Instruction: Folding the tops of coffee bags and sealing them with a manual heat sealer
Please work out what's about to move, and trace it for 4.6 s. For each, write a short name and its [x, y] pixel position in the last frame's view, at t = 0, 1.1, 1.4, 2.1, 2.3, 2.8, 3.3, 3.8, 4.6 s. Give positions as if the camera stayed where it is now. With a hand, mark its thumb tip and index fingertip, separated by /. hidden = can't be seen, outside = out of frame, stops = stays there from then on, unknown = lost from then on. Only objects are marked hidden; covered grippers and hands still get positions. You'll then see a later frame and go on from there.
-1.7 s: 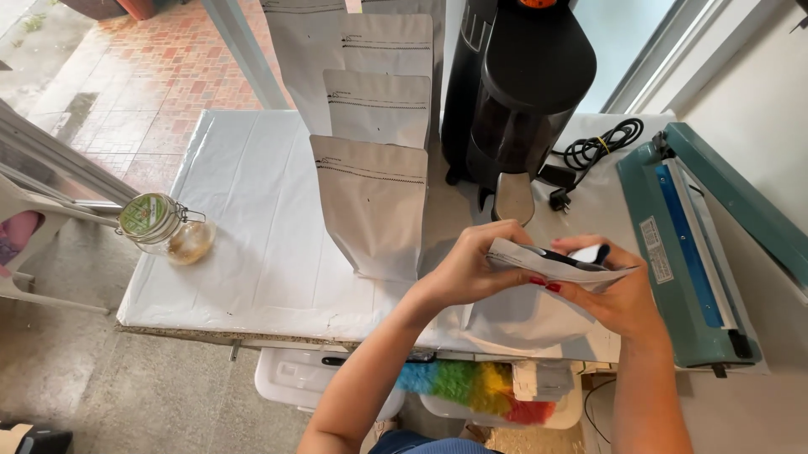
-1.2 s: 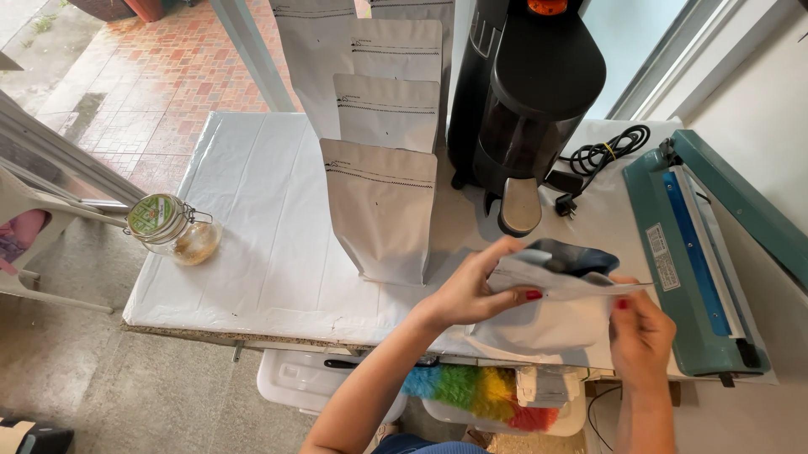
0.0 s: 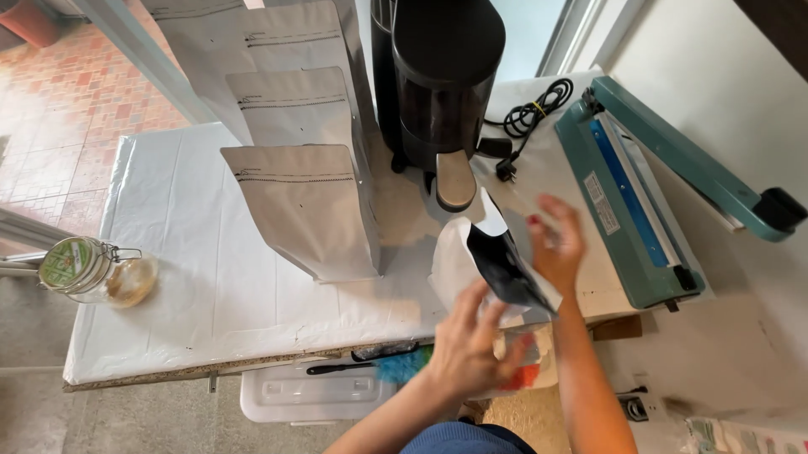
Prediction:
white coffee bag: [490, 259] [522, 253] [515, 260] [518, 244] [512, 257] [506, 245] [499, 245] [489, 273] [603, 267]
left hand: [524, 329]/[507, 291] [498, 252]/[475, 211] [526, 253]/[508, 207] [501, 267]/[476, 268] [483, 308]/[482, 266] [493, 270]/[489, 278] [491, 297]/[487, 280] [501, 266]/[494, 246] [573, 236]/[573, 244]
right hand: [537, 229]/[544, 212] [525, 271]/[596, 200] [518, 257]/[533, 250] [536, 211]/[552, 209] [515, 297]/[571, 270] [512, 305]/[532, 273] [512, 257]/[520, 251] [509, 275]/[527, 265] [652, 333]/[649, 328]

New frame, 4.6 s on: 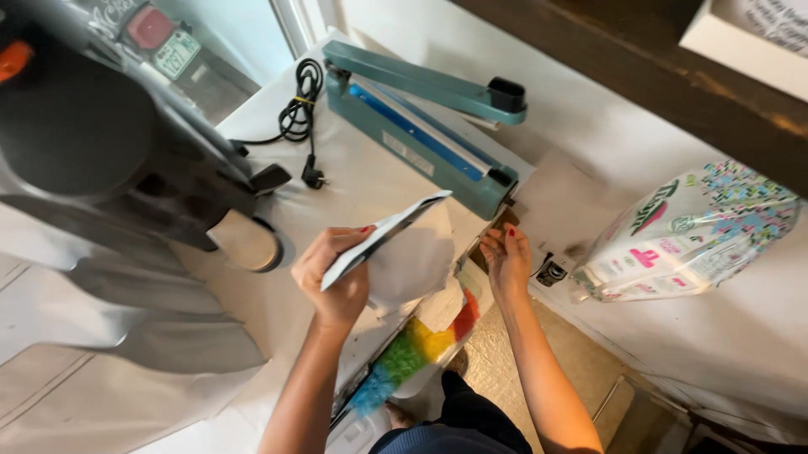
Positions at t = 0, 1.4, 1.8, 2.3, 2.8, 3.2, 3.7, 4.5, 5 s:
white coffee bag: [401, 252] [407, 241] [399, 237] [396, 199] [394, 196] [400, 202] stops
teal heat sealer with lever arm: [419, 129] [419, 129] [419, 129] [419, 129] [419, 129] [419, 129] [423, 109] [420, 128] [418, 131]
left hand: [366, 235]/[372, 241] [368, 218]/[363, 233] [365, 226]/[364, 240] [406, 139]/[384, 150] [409, 139]/[403, 137] [411, 141]/[407, 142] [413, 143]/[407, 143] [423, 143]/[418, 144] [422, 151]/[415, 148]
right hand: [510, 229]/[507, 225] [509, 205]/[512, 206] [520, 217]/[530, 197] [431, 168]/[432, 177] [441, 144]/[433, 152] [483, 168]/[486, 180] [463, 68]/[456, 72] [447, 153]/[465, 113] [449, 153]/[457, 117]

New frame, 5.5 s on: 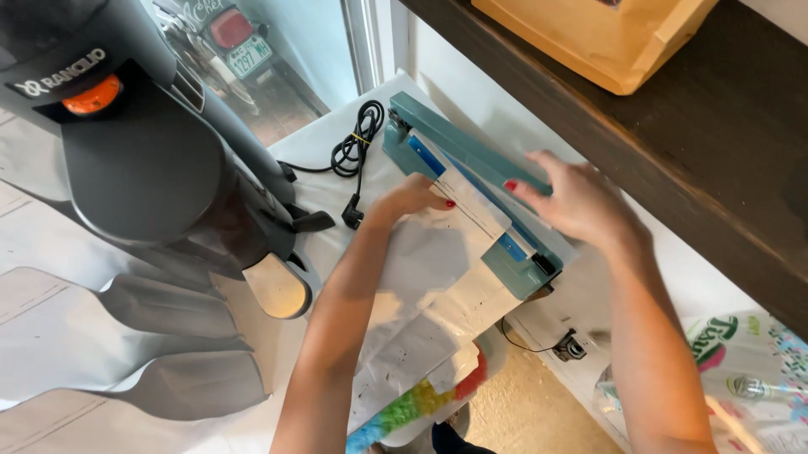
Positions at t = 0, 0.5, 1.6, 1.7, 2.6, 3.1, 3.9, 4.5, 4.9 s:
white coffee bag: [429, 259] [383, 286] [409, 306] [411, 292] [435, 255] [433, 258] [426, 263] [443, 270] [355, 406]
teal heat sealer with lever arm: [473, 189] [482, 186] [482, 186] [482, 186] [482, 186] [472, 193] [468, 199] [478, 181] [464, 175]
left hand: [453, 209]/[441, 201] [387, 221]/[375, 230] [436, 230]/[423, 239] [452, 218]/[442, 228] [453, 203]/[436, 203] [456, 205]/[447, 212] [458, 212]/[453, 210] [457, 225]/[452, 227] [394, 322]/[421, 268]
right hand: [513, 193]/[526, 165] [436, 295]/[451, 266] [478, 263]/[453, 272] [478, 255]/[455, 258] [636, 214]/[620, 223] [506, 210]/[527, 183] [493, 238]/[520, 197] [547, 190]/[542, 153] [426, 317]/[434, 311]

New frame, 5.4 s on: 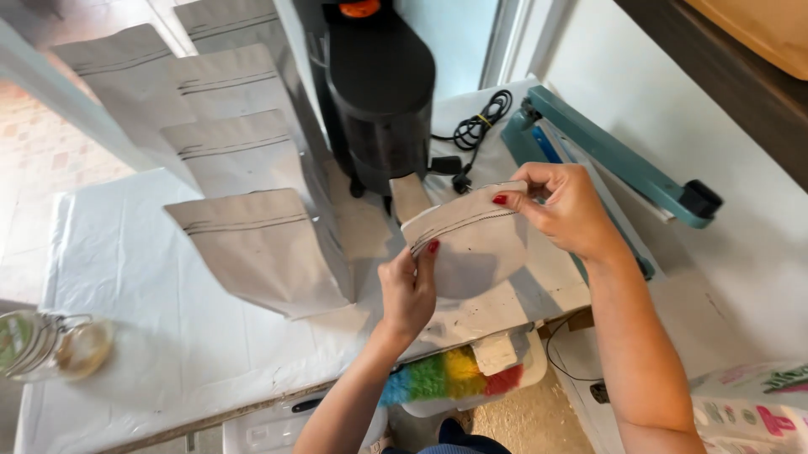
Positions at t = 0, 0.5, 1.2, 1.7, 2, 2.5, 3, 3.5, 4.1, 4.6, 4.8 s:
white coffee bag: [470, 242] [224, 436] [22, 273] [126, 172] [146, 156] [98, 168] hidden hidden hidden hidden hidden
left hand: [430, 246]/[437, 268] [321, 357]/[318, 383] [34, 230]/[29, 263] [230, 217]/[145, 198] [234, 217]/[153, 194] [332, 409]/[327, 373] outside outside outside outside outside
right hand: [492, 197]/[503, 202] [336, 342]/[344, 331] [114, 196]/[134, 194] [148, 105]/[156, 95] [115, 156]/[105, 135] [341, 368]/[334, 358] outside outside outside outside outside

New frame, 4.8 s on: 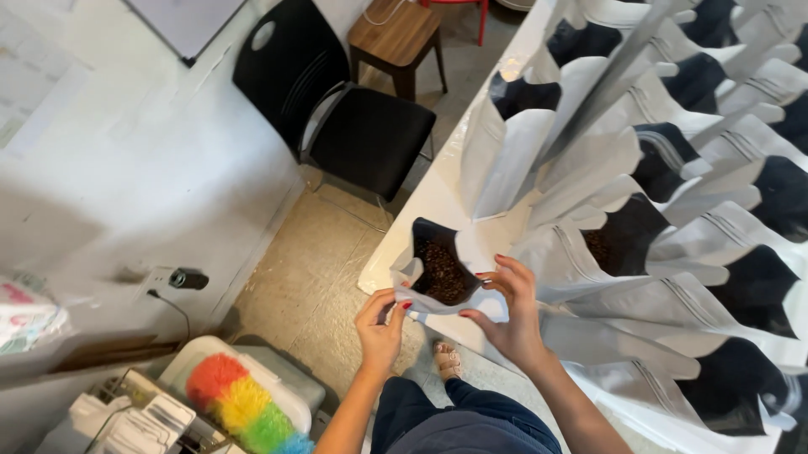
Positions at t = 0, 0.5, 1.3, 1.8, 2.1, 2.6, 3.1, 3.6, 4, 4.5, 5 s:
white coffee bag: [439, 271] [433, 279] [436, 275] [436, 275] [439, 283] [437, 284] [435, 271] [434, 279] [292, 352] outside outside
left hand: [405, 299]/[407, 296] [398, 289]/[397, 291] [421, 302]/[390, 265] [414, 268]/[404, 273] [404, 278]/[399, 277] [422, 264]/[426, 261] [401, 293]/[373, 269] [422, 293]/[425, 290] [268, 360]/[274, 352] outside outside
right hand: [459, 310]/[482, 284] [473, 279]/[468, 273] [488, 281]/[495, 271] [459, 278]/[457, 283] [475, 271]/[479, 257] [441, 263]/[460, 270] [452, 281]/[458, 294] [463, 274]/[473, 227] [307, 313]/[305, 308] outside outside

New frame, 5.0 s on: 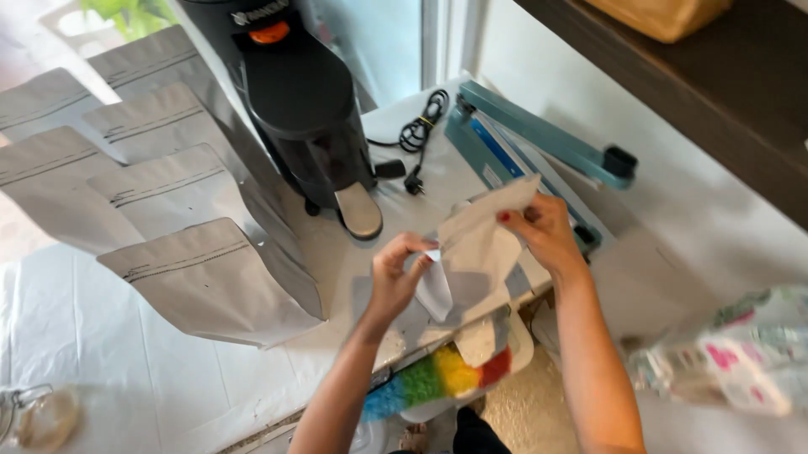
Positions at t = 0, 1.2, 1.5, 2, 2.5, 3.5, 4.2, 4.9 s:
white coffee bag: [477, 250] [489, 230] [490, 230] [482, 226] stops
teal heat sealer with lever arm: [530, 158] [530, 158] [530, 158] [530, 158] [530, 158] [527, 165] [518, 176] [530, 169]
left hand: [436, 256]/[435, 249] [501, 181]/[495, 189] [513, 187]/[511, 193] [502, 187]/[495, 194] [505, 185]/[500, 192] [502, 187]/[498, 194] [515, 182]/[507, 190] [508, 188]/[501, 191]
right hand: [498, 216]/[499, 206] [538, 207]/[534, 209] [533, 209]/[535, 209] [536, 214]/[523, 222] [652, 212]/[661, 201] [572, 170]/[576, 156] [551, 201]/[569, 170] [573, 149]/[586, 134]

